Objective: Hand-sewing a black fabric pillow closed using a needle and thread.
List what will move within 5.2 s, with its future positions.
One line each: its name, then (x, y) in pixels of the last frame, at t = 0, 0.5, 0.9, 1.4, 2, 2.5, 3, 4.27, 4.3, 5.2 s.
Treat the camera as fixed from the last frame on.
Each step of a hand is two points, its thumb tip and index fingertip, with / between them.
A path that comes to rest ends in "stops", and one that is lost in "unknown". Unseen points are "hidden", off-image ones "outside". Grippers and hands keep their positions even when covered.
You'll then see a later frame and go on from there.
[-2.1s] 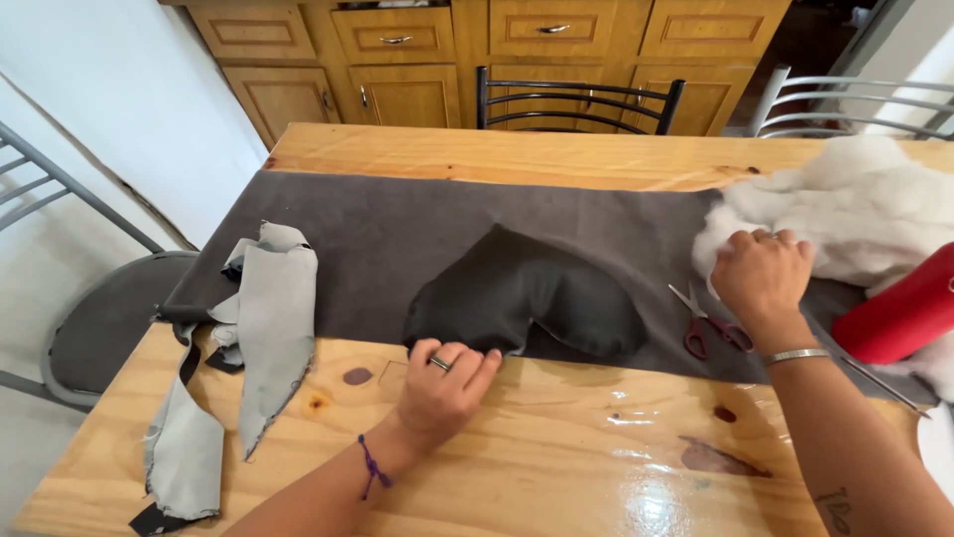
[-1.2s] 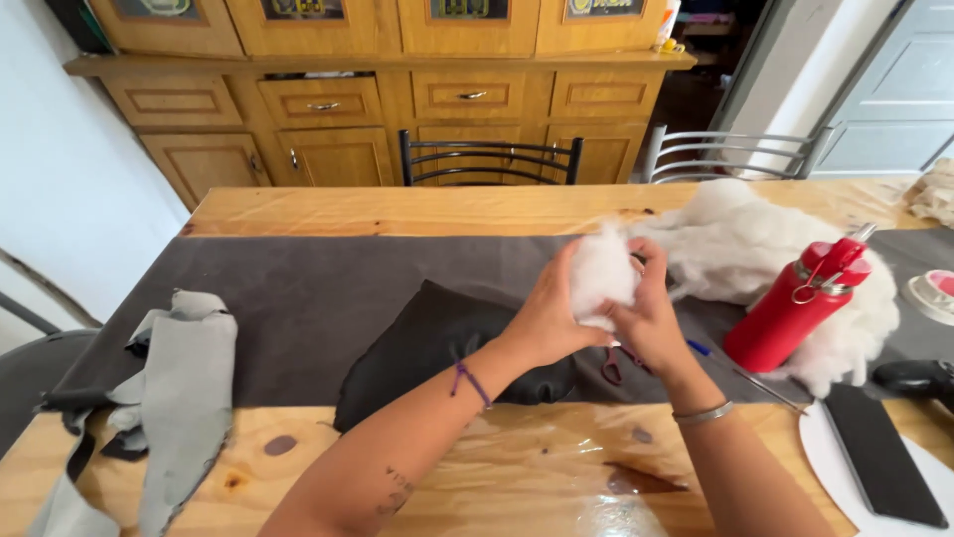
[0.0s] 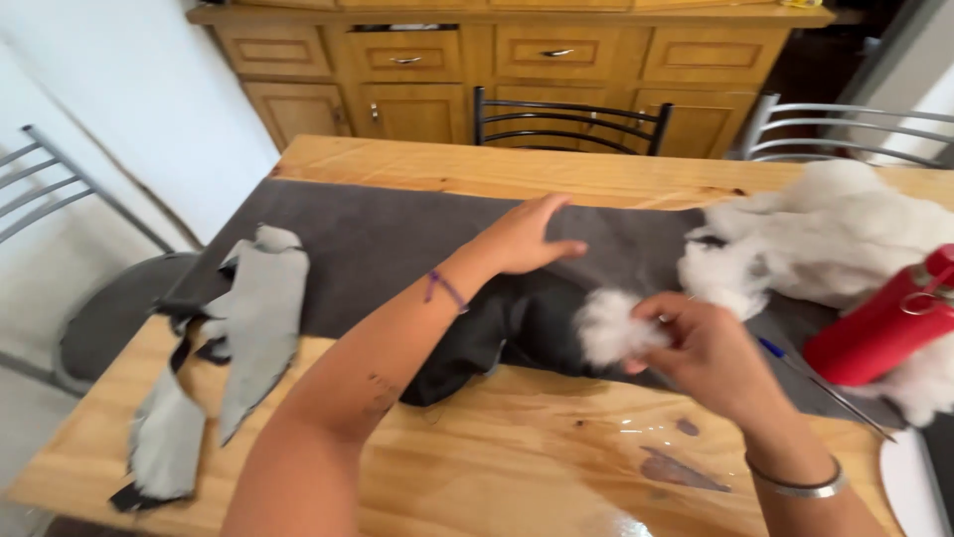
black heart-shaped pillow: (510, 321) (496, 316) (485, 311) (487, 310) (486, 311) (488, 309) (490, 307) (484, 308) (483, 308) (476, 296)
small tuft of white stuffing: (614, 328) (514, 350) (503, 341) hidden hidden hidden hidden hidden hidden hidden
left hand: (587, 253)/(573, 199) (492, 299)/(476, 255) (478, 286)/(469, 253) (483, 287)/(472, 252) (481, 287)/(472, 253) (488, 287)/(474, 254) (487, 286)/(474, 255) (483, 287)/(472, 252) (482, 286)/(472, 252) (466, 268)/(471, 236)
right hand: (627, 363)/(631, 335) (514, 367)/(515, 363) (489, 395)/(481, 359) (488, 383)/(489, 360) (463, 401)/(451, 353) (483, 389)/(469, 367) (469, 405)/(474, 369) (490, 382)/(481, 371) (494, 383)/(486, 371) (508, 334)/(499, 338)

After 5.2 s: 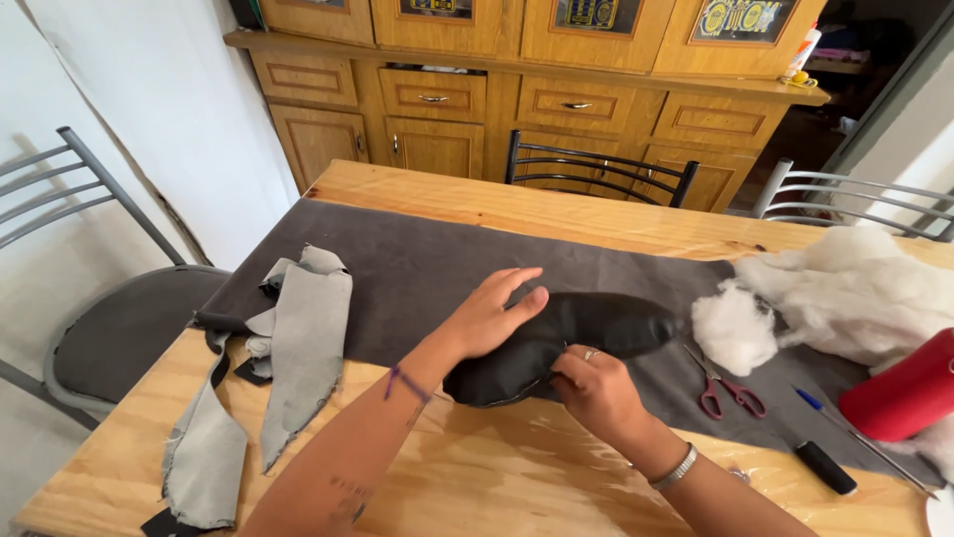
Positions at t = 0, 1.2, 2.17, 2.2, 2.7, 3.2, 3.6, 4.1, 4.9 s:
black heart-shaped pillow: (560, 334) (585, 340) (605, 363) (605, 362) (599, 355) (575, 345) (572, 338) (570, 331) (577, 334)
sewing needle with black thread: hidden (583, 353) (578, 430) (588, 432) (589, 442) (590, 451) (591, 459) (532, 412) (534, 401)
left hand: (548, 306)/(536, 274) (525, 371)/(524, 362) (535, 400)/(536, 391) (534, 400)/(535, 391) (521, 389)/(526, 384) (508, 388)/(518, 382) (502, 380)/(514, 381) (503, 382)/(513, 377) (507, 387)/(519, 382)
right hand: (562, 373)/(556, 376) (593, 347)/(589, 337) (583, 427)/(594, 443) (597, 422)/(603, 437) (715, 467)/(742, 487) unknown

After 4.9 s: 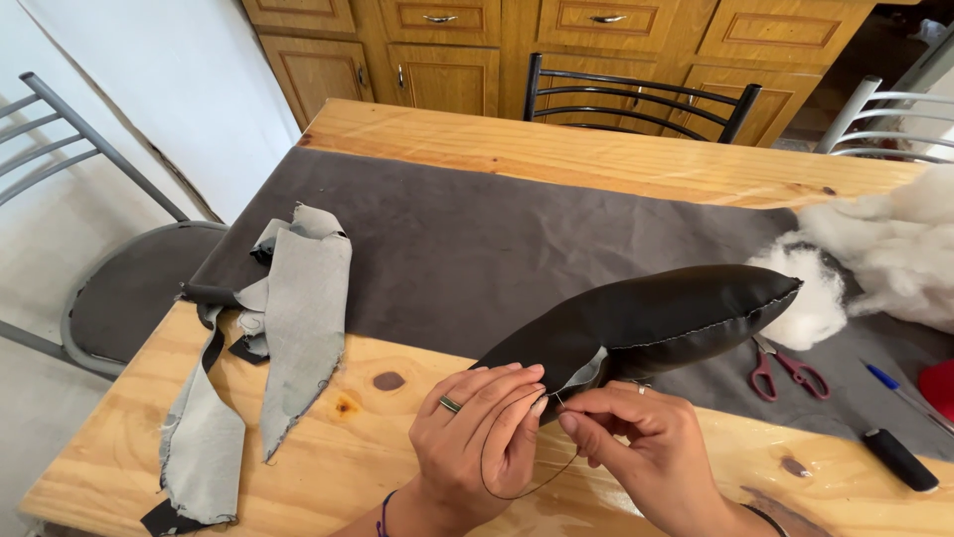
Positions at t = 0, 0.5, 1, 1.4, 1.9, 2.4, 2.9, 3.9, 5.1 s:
black heart-shaped pillow: (617, 334) (623, 336) (629, 332) (637, 339) (639, 340) (643, 344) (639, 343) (641, 343) (717, 296)
sewing needle with black thread: (559, 400) (560, 401) (562, 400) (563, 401) (563, 401) (563, 402) (560, 403) (562, 385) (875, 283)
left hand: (527, 405)/(541, 390) (531, 409)/(544, 393) (536, 406)/(542, 392) (538, 409)/(549, 394) (538, 413)/(551, 395) (541, 412)/(554, 399) (541, 412)/(546, 398) (544, 417)/(553, 398) (627, 309)/(625, 315)
right hand: (563, 422)/(562, 424) (565, 418)/(562, 424) (567, 416)/(563, 422) (568, 418)/(563, 426) (568, 417)/(565, 421) (568, 414)/(568, 424) (567, 419)/(563, 417) (569, 411)/(574, 382) (895, 289)/(876, 298)

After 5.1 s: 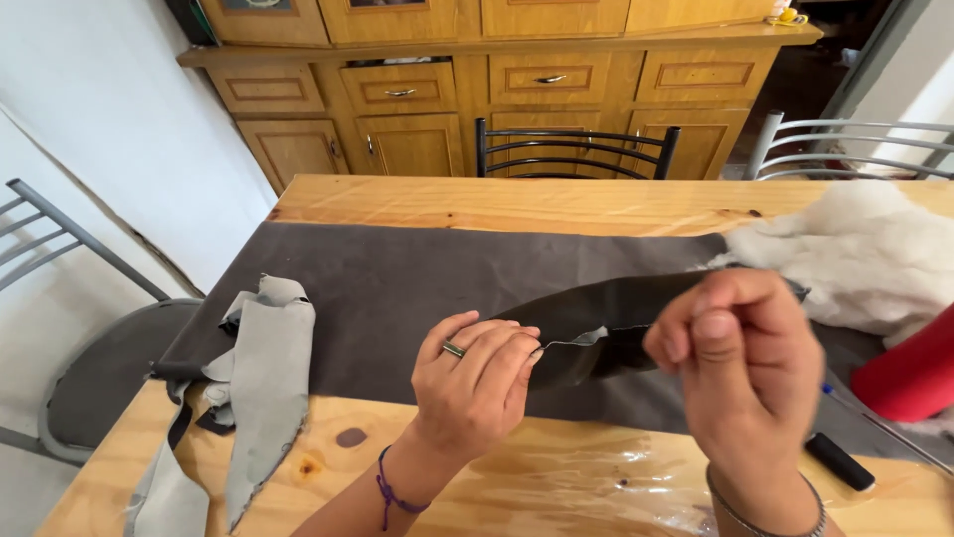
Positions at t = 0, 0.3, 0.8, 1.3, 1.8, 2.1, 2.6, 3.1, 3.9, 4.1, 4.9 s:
black heart-shaped pillow: (599, 328) (589, 340) (590, 342) (588, 343) (583, 348) (582, 348) (588, 349) (589, 346) (594, 351) stops
sewing needle with black thread: (698, 306) (709, 353) (678, 332) (539, 345) (543, 342) (597, 349) hidden hidden (549, 385) stops
left hand: (522, 348)/(529, 353) (524, 336)/(528, 344) (518, 343)/(522, 351) (522, 344)/(524, 347) (511, 342)/(529, 349) (507, 338)/(525, 350) (511, 345)/(526, 357) (518, 345)/(525, 353) (515, 363)/(531, 371) stops
right hand: (708, 310)/(704, 317) (725, 338)/(725, 349) (694, 319)/(687, 331) (550, 346)/(544, 352) (554, 343)/(552, 351) (618, 356)/(604, 353) (823, 464)/(763, 408) (855, 471)/(881, 462) (559, 401)/(558, 404) (552, 401)/(553, 404) (550, 399)/(548, 405)

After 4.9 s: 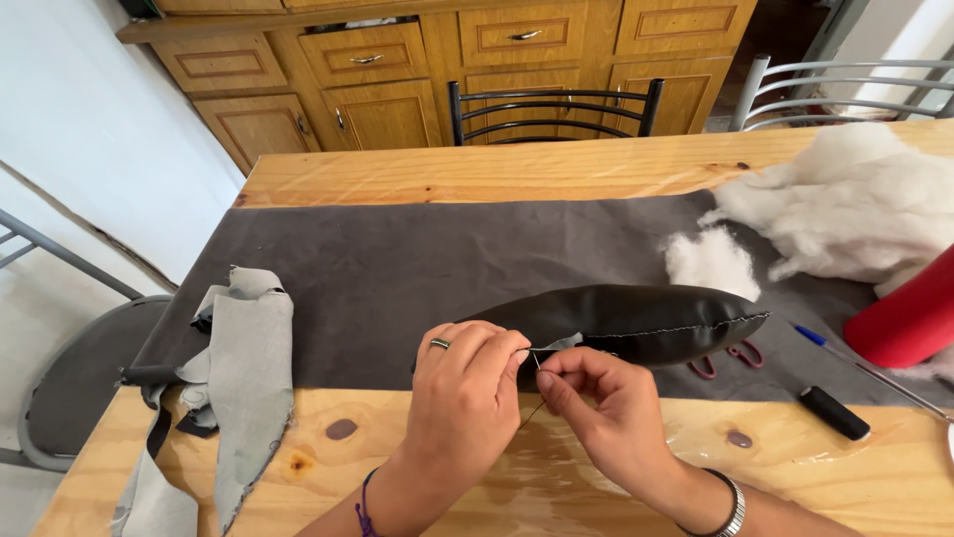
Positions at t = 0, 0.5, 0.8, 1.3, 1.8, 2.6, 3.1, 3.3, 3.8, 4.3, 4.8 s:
black heart-shaped pillow: (590, 325) (592, 326) (593, 323) (594, 325) (591, 323) (592, 332) (602, 357) (597, 358) (599, 357) (601, 358) (595, 341)
sewing needle with black thread: (537, 361) (538, 360) (537, 358) (538, 357) (536, 355) (539, 348) (580, 343) (633, 336) (763, 347) (662, 359) (595, 366)
left hand: (508, 344)/(522, 355) (512, 348)/(525, 356) (512, 347)/(523, 353) (517, 348)/(528, 352) (512, 345)/(522, 347) (510, 351)/(526, 366) (529, 363)/(549, 374) (519, 363)/(545, 376) (523, 359)/(541, 373) (523, 363)/(538, 372) (513, 345)/(527, 358)
right hand: (541, 378)/(540, 383) (542, 373)/(541, 382) (542, 371)/(539, 380) (542, 368)/(537, 378) (539, 371)/(546, 358) (560, 347)/(544, 343) (595, 331)/(580, 354) (658, 315)/(639, 329) (795, 337)/(769, 344) outside/(940, 448) (813, 366)/(811, 364)

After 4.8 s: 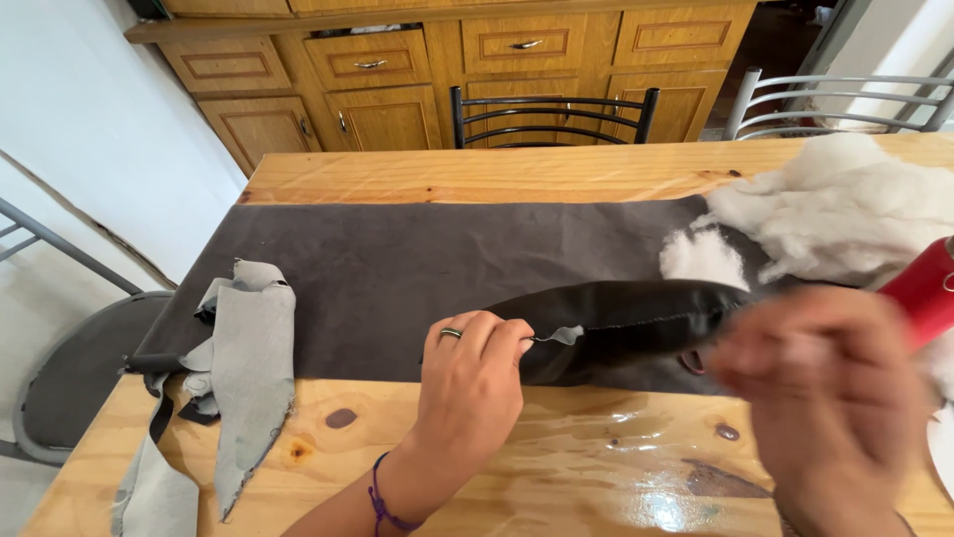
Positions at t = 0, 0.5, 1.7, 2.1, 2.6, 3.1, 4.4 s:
sewing needle with black thread: (590, 351) (544, 359) (538, 355) (539, 354) (538, 352) (531, 346) (555, 346)
left hand: (512, 331)/(525, 344) (510, 339)/(519, 345) (516, 342)/(526, 347) (516, 342)/(525, 351) (516, 343)/(527, 355) (508, 335)/(519, 343) (534, 353)/(544, 364)
right hand: (789, 341)/(788, 341) (546, 371)/(550, 377) (538, 366)/(543, 376) (538, 365)/(540, 374) (540, 357)/(542, 374) (527, 375)/(534, 352) (566, 339)/(562, 354)

